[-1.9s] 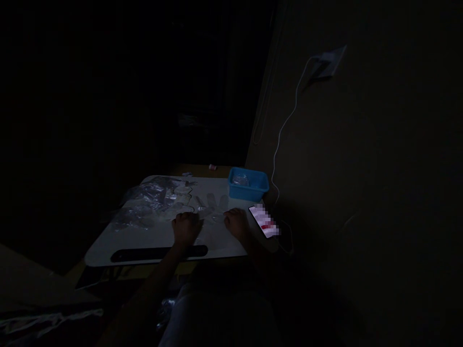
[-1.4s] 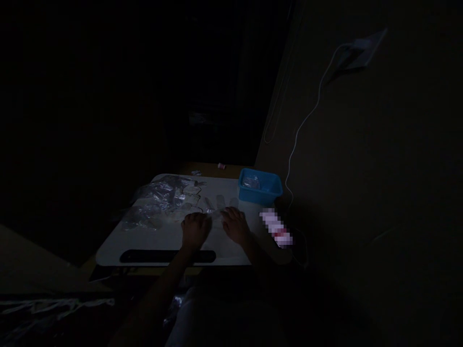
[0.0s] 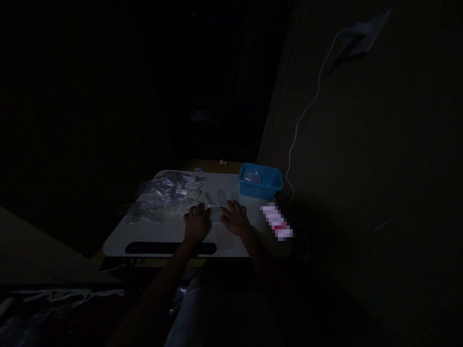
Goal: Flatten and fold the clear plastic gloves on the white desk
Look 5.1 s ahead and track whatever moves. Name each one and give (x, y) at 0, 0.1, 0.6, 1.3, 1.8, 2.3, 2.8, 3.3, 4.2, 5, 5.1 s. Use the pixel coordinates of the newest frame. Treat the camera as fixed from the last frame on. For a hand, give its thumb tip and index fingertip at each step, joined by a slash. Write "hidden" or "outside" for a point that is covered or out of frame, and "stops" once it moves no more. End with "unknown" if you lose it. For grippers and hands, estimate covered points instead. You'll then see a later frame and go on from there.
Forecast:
clear plastic glove: (217, 215) (217, 215) (216, 215) (217, 216) (217, 215) (216, 215) (215, 215) (215, 215) (222, 214) (227, 209) (229, 209)
left hand: (208, 218)/(210, 209) (208, 219)/(210, 209) (207, 217)/(209, 210) (207, 217)/(209, 208) (207, 217)/(208, 208) (206, 217)/(208, 208) (206, 216)/(208, 208) (206, 216)/(207, 208) (208, 214)/(209, 202) (231, 222)/(232, 212) (228, 217)/(229, 207)

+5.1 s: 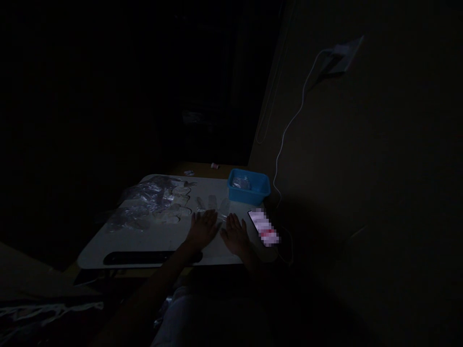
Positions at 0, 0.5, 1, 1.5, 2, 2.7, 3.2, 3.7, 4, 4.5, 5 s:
clear plastic glove: (217, 216) (213, 220) (214, 220) (214, 220) (214, 220) (214, 224) (217, 238) (217, 243) (218, 242) (218, 242) (220, 237)
left hand: (215, 224)/(218, 214) (201, 209)/(201, 210) (202, 209)/(200, 202) (199, 219)/(201, 219) (200, 224)/(205, 216) (201, 267)/(207, 244) (197, 262)/(204, 257) (199, 263)/(205, 246) (197, 253)/(206, 249) (197, 242)/(205, 241) (202, 233)/(202, 237)
right hand: (221, 230)/(226, 217) (227, 229)/(224, 221) (227, 230)/(225, 222) (233, 229)/(229, 222) (234, 229)/(231, 222) (233, 247)/(229, 238) (241, 270)/(236, 250) (238, 257)/(232, 251) (245, 257)/(236, 250) (239, 241)/(235, 236) (239, 239)/(235, 236)

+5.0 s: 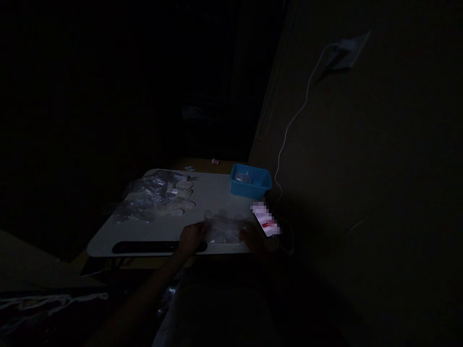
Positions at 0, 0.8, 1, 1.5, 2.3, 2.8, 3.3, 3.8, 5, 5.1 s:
left hand: (207, 225)/(206, 229) (205, 225)/(202, 228) (204, 225)/(202, 228) (210, 229)/(215, 218) (209, 234)/(212, 222) unknown
right hand: (242, 231)/(238, 228) (240, 233)/(239, 224) (239, 234)/(238, 224) (240, 233)/(239, 223) (240, 236)/(239, 225) (240, 239)/(238, 225) (242, 232)/(240, 223) (235, 226)/(228, 223) (243, 236)/(242, 228) (242, 237)/(241, 229)

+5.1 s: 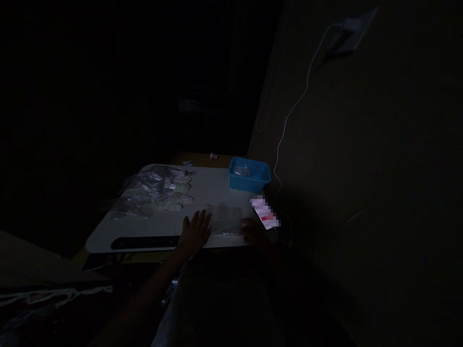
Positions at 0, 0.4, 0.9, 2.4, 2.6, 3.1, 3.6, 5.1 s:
clear plastic glove: (224, 219) (223, 219) (220, 209) (221, 209) (221, 210) (220, 206) (220, 209) (218, 210)
left hand: (209, 228)/(211, 215) (209, 228)/(210, 215) (207, 218)/(208, 206) (207, 216)/(209, 204) (214, 219)/(216, 206) (227, 223)/(226, 213) (209, 220)/(211, 212) (208, 218)/(207, 206)
right hand: (241, 230)/(240, 223) (246, 227)/(244, 221) (249, 219)/(245, 214) (226, 217)/(233, 206) (226, 217)/(232, 206) (227, 218)/(232, 207) (226, 218)/(232, 206) (227, 210)/(231, 200)

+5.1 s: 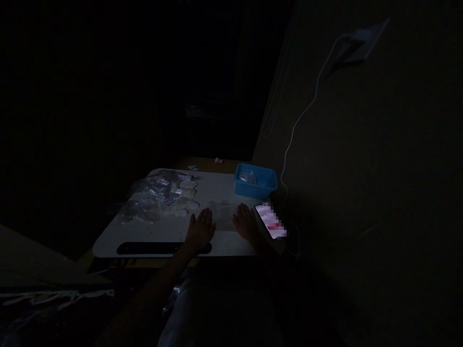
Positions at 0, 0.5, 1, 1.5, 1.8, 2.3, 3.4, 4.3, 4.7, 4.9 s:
left hand: (214, 224)/(212, 212) (211, 223)/(212, 213) (225, 218)/(230, 210) (219, 214)/(218, 206) stops

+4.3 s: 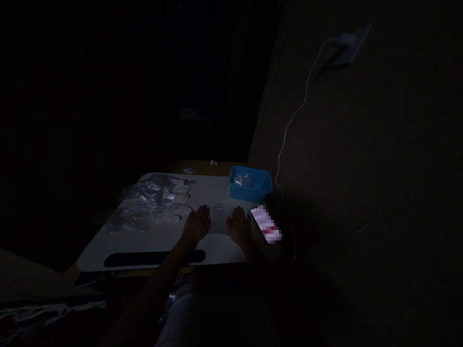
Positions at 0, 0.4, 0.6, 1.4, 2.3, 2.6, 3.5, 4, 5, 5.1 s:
clear plastic glove: (218, 220) (219, 219) (220, 219) (219, 218) (219, 216) (219, 216) (217, 226) (219, 224) (222, 231) (223, 231)
left hand: (209, 219)/(210, 209) (210, 219)/(209, 209) (210, 218)/(210, 209) (213, 234)/(216, 221) (212, 231)/(215, 225) (209, 229)/(214, 223) (206, 214)/(200, 222) unknown
right hand: (228, 218)/(234, 209) (229, 219)/(233, 209) (232, 217)/(236, 208) (233, 234)/(226, 225) (234, 230)/(230, 228) (238, 228)/(234, 227) (234, 211)/(231, 210) (234, 213)/(232, 205) (228, 218)/(227, 208) (231, 217)/(229, 208)

